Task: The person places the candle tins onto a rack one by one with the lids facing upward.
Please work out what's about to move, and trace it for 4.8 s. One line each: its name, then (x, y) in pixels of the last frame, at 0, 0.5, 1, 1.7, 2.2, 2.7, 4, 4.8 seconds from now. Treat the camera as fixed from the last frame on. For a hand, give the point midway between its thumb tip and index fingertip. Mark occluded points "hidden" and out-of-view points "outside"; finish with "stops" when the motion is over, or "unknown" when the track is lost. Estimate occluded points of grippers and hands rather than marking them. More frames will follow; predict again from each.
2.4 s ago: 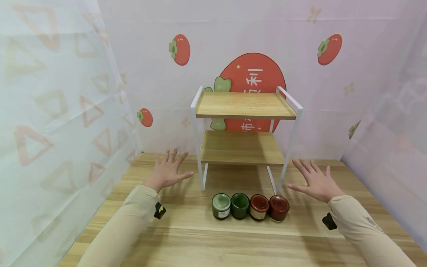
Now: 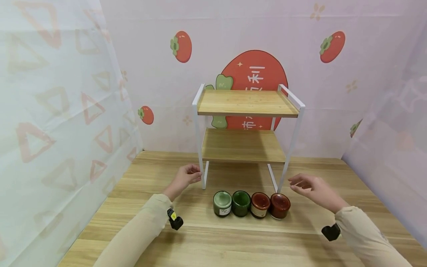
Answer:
dark red candle jar with silver lid: (280, 206) (280, 206) (280, 206) (279, 206) (279, 206) (279, 206) (289, 192) (277, 189)
right hand: (291, 186) (283, 192) (279, 198) (278, 202) (278, 204) (279, 206) (288, 194) (278, 185)

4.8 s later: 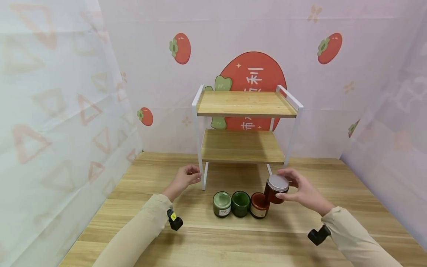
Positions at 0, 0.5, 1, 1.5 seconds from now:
dark red candle jar with silver lid: (276, 189) (273, 187) (268, 181) (259, 161)
right hand: (278, 185) (274, 183) (269, 177) (260, 156)

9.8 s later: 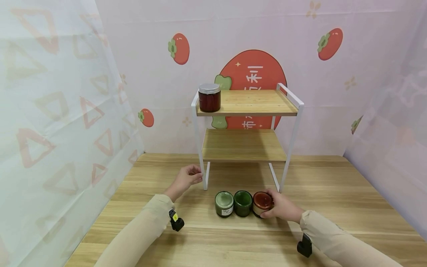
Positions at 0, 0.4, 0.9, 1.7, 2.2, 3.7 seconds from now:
amber labeled candle jar with black lid: (262, 205) (266, 198) (269, 184) (265, 186) (263, 172) (243, 82)
right hand: (261, 207) (265, 200) (269, 183) (266, 184) (264, 169) (243, 74)

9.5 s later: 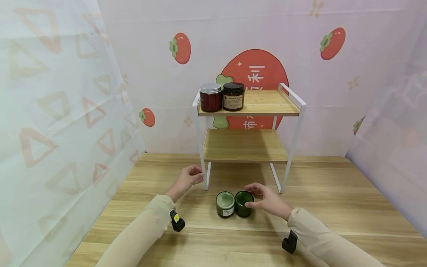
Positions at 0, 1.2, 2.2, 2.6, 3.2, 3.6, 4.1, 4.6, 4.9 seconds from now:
dark green candle jar with black lid: (244, 204) (244, 203) (246, 200) (249, 186) (249, 185) (249, 185) (252, 185) (251, 187) (252, 184)
right hand: (246, 198) (244, 205) (246, 202) (250, 187) (249, 184) (249, 184) stops

